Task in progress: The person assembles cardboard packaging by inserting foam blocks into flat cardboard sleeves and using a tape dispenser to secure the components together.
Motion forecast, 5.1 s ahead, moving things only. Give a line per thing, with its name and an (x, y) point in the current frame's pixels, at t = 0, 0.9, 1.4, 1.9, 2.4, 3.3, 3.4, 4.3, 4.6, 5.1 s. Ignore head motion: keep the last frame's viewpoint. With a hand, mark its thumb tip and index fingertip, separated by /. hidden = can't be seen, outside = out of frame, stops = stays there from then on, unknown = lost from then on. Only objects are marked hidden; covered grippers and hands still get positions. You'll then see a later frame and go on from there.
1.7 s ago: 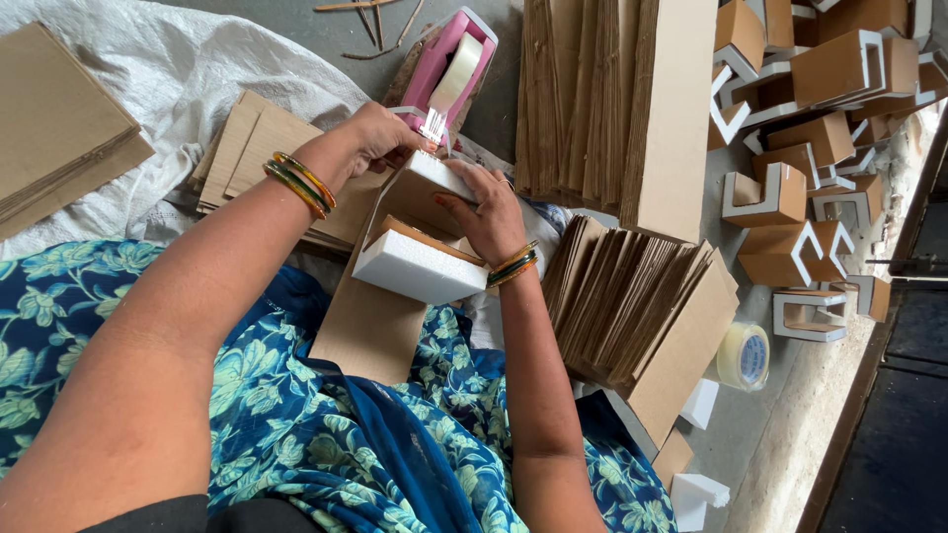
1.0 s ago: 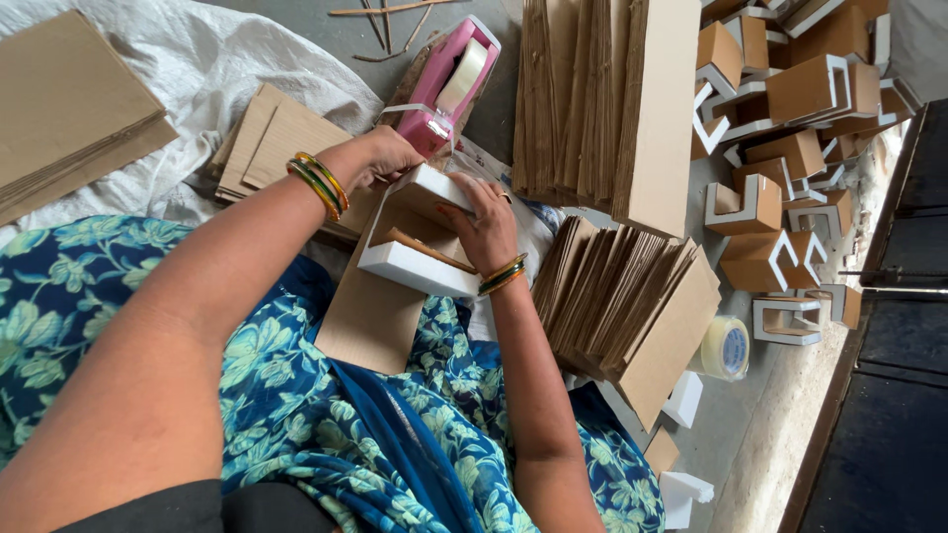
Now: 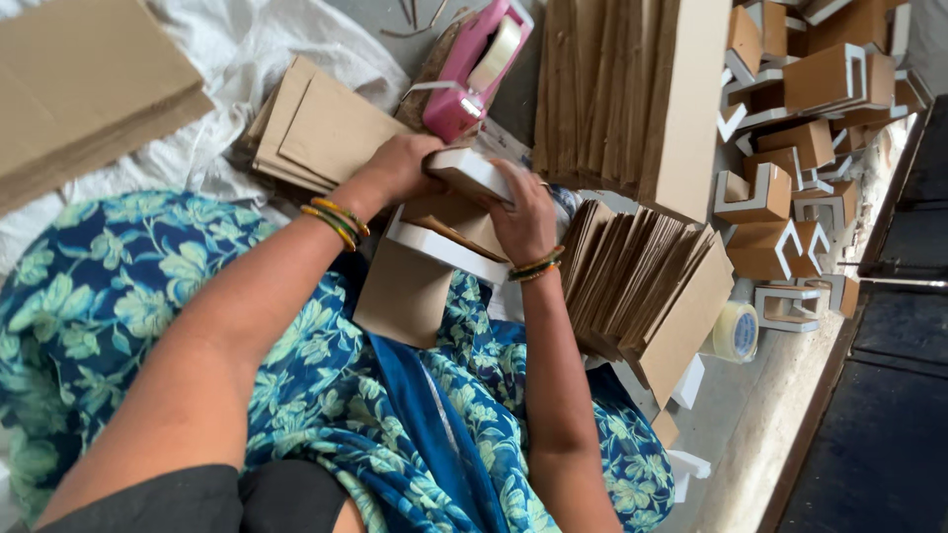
cardboard-covered U-shaped foam block: (449, 219) (473, 197) (456, 232) (469, 209) (476, 240) (442, 211) (436, 205) (442, 194) (444, 198) (448, 191)
left hand: (446, 188)/(448, 156) (448, 189)/(447, 164) (481, 165)/(471, 140) (435, 174)/(481, 137) (474, 204)/(493, 148) (468, 152)/(463, 138) (460, 144)/(456, 134) (459, 157)/(458, 119) (468, 166)/(472, 128) (480, 67)/(448, 78)
right hand: (482, 197)/(495, 161) (505, 220)/(559, 150) (510, 217)/(503, 166) (479, 213)/(471, 197) (492, 221)/(510, 191) (453, 200)/(459, 185) (446, 192)/(451, 176) (511, 161)/(497, 154) (474, 181)/(491, 138) (465, 168)/(482, 139)

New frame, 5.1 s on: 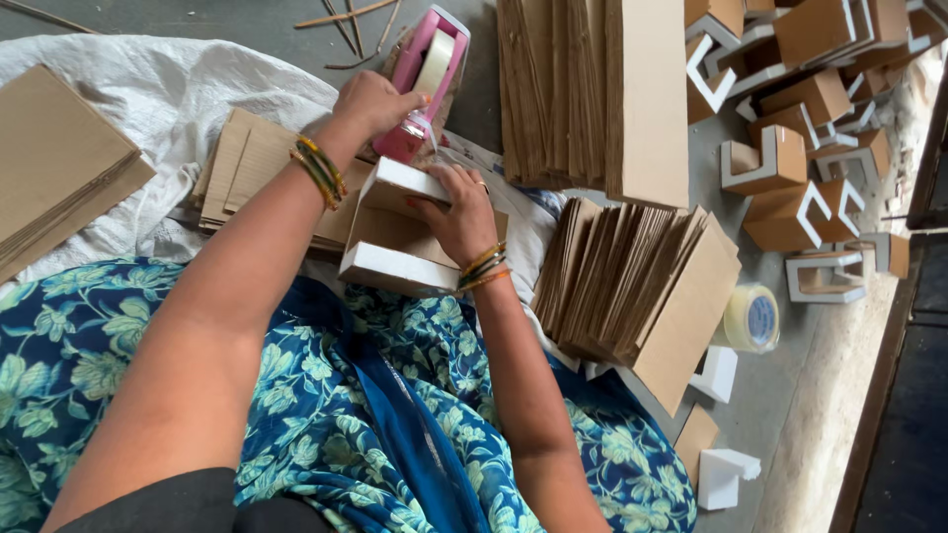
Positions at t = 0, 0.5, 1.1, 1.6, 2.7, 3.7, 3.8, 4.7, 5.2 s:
cardboard-covered U-shaped foam block: (403, 230) (406, 232) (404, 231) (409, 249) (402, 250) (388, 285) (387, 285) (363, 242) (360, 236)
left hand: (423, 99)/(395, 115) (410, 181)/(407, 168) (387, 202)/(365, 141) (411, 131)/(402, 154) (413, 150)/(406, 151) (386, 195)/(377, 175) (382, 192)/(374, 176) (378, 201)/(372, 166) (385, 196)/(387, 159)
right hand: (417, 203)/(427, 172) (417, 199)/(430, 171) (417, 204)/(427, 172) (424, 212)/(435, 181) (421, 213)/(433, 184) (409, 259)/(418, 232) (413, 257)/(422, 228) (468, 143)/(463, 134) (460, 122)/(458, 120)

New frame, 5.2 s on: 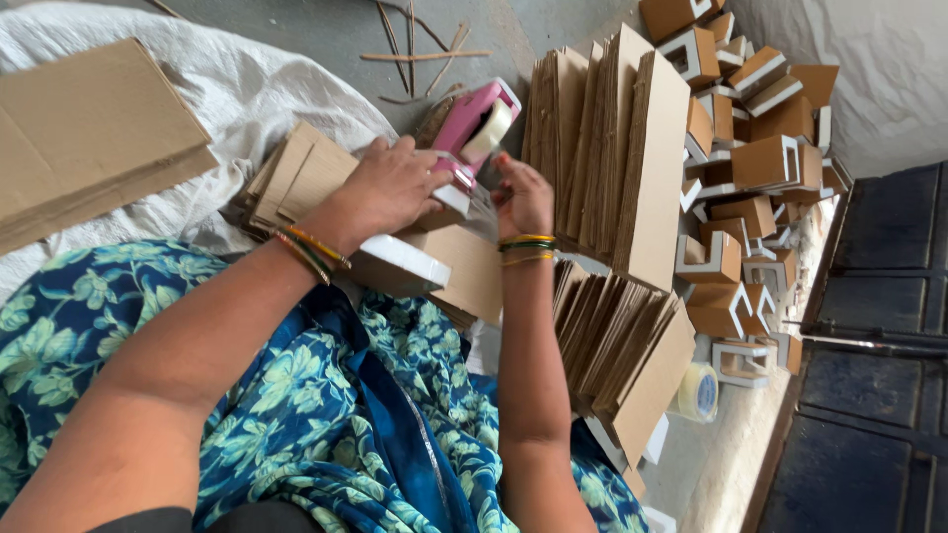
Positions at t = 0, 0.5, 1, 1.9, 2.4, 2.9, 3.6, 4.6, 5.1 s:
cardboard-covered U-shaped foam block: (403, 244) (399, 250) (407, 246) (393, 269) (397, 271) (404, 294) (384, 306) (383, 303) (394, 280)
left hand: (436, 213)/(445, 181) (445, 207)/(440, 174) (441, 207)/(444, 167) (420, 236)/(416, 196) (413, 231)/(409, 198) (442, 269)/(430, 237) (411, 281)/(420, 260) (407, 276)/(420, 244) (386, 259)/(399, 227)
right hand: (506, 163)/(505, 161) (456, 220)/(450, 220) (436, 211)/(431, 220) (470, 228)/(453, 238) (442, 188)/(439, 189) (475, 216)/(472, 209) (435, 246)/(437, 229) (426, 282)/(432, 255) (427, 269)/(431, 252)

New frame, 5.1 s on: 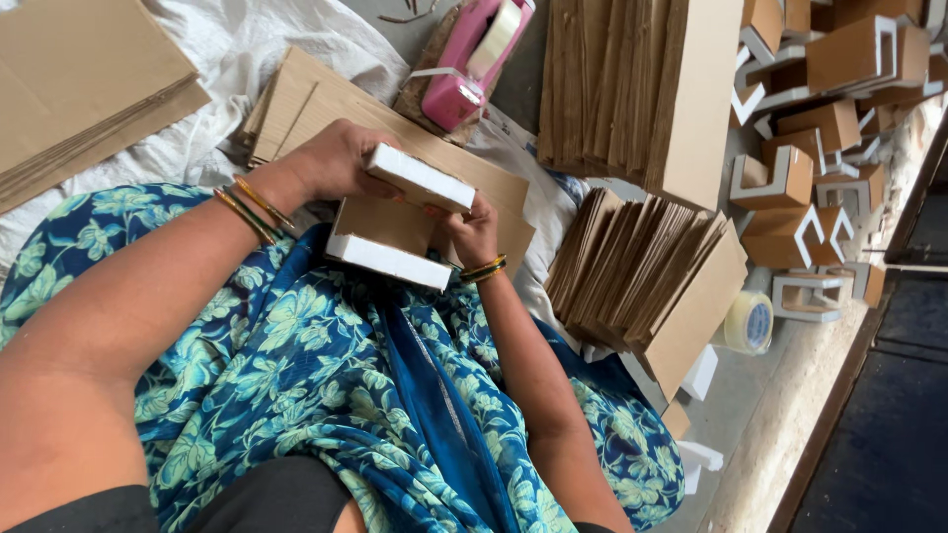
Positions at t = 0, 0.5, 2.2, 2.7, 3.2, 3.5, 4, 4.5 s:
cardboard-covered U-shaped foam block: (397, 218) (404, 208) (823, 196) stops
white U-shaped foam block: hidden hidden hidden hidden outside (408, 164) (391, 143) (401, 151)
long cardboard strip: (400, 141) (400, 141) (399, 145) (293, 165) (293, 165) (293, 165) (292, 131) (297, 139)
stack of long cardboard strips: (355, 133) (355, 133) (392, 157) (238, 187) stops
left hand: (391, 198)/(402, 163) (382, 182)/(393, 139) (340, 191)/(339, 93) unknown
right hand: (437, 209)/(439, 191) (431, 200)/(437, 175) (507, 223)/(510, 213) (530, 215)/(540, 212) (507, 201)/(527, 178) (476, 211)/(508, 168) (447, 169)/(473, 135) (441, 169)/(453, 123)

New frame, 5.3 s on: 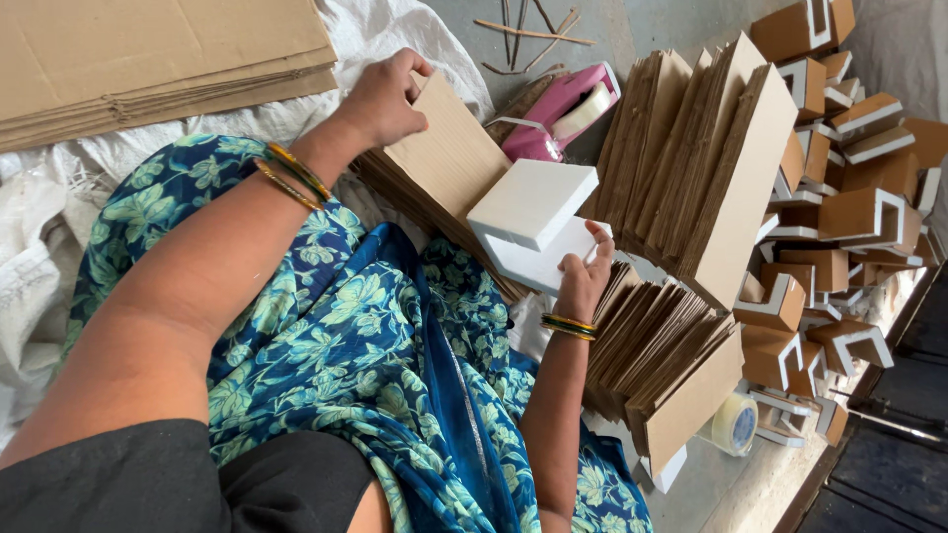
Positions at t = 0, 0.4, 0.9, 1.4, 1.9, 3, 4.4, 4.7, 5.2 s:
white U-shaped foam block: (536, 222) (519, 215) (496, 217) (499, 212) (511, 221) (526, 211) (493, 230) (507, 221) (522, 218)
long cardboard strip: (462, 166) (462, 174) (469, 212) (536, 257) (542, 268) (603, 283) hidden hidden hidden
short cardboard sheet: (695, 397) (695, 397) (695, 397) (695, 397) (695, 397) (723, 393) (550, 226) (557, 224) (527, 222)
left hand: (424, 122)/(423, 74) (423, 117)/(436, 80) (484, 169)/(494, 145) (475, 196)/(486, 135) (496, 205)/(487, 161) (480, 268)/(540, 173) (486, 278)/(511, 217) (493, 276)/(497, 210) (493, 280)/(550, 200)
right hand: (570, 262)/(589, 224) (555, 255)/(573, 214) (514, 249)/(536, 209) (560, 289)/(562, 286) (555, 289)/(527, 274) (680, 396)/(722, 423) (511, 276)/(534, 235) (526, 266)/(526, 249) (490, 251)/(486, 253)

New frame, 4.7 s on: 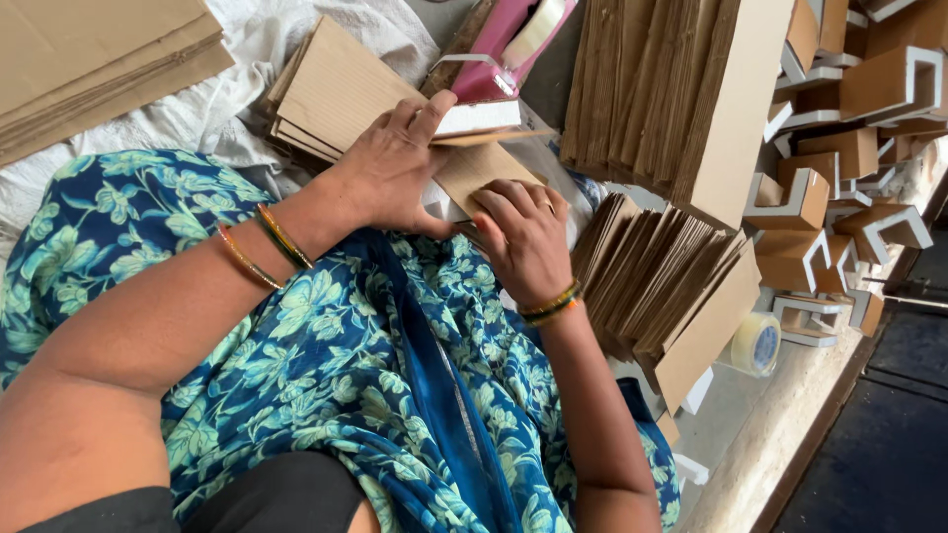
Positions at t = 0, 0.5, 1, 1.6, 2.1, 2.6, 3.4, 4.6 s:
long cardboard strip: hidden hidden hidden (421, 247) (414, 257) (408, 261) (409, 265) (416, 257)
short cardboard sheet: (486, 166) (470, 168) (468, 170) (441, 180) (438, 168) (439, 173) (444, 176) (457, 161)
left hand: (448, 232)/(440, 155) (448, 236)/(492, 133) (422, 223)/(486, 111) (441, 165)/(450, 40) (430, 141)/(426, 92) (429, 143)/(425, 99) (435, 150)/(435, 102) (413, 122)/(418, 116)
right hand: (473, 218)/(473, 196) (442, 204)/(441, 205) (532, 169)/(554, 103) (467, 150)/(520, 101) (465, 157)/(468, 149) (465, 160)/(464, 155) (470, 161)/(471, 150) (487, 162)/(495, 151)

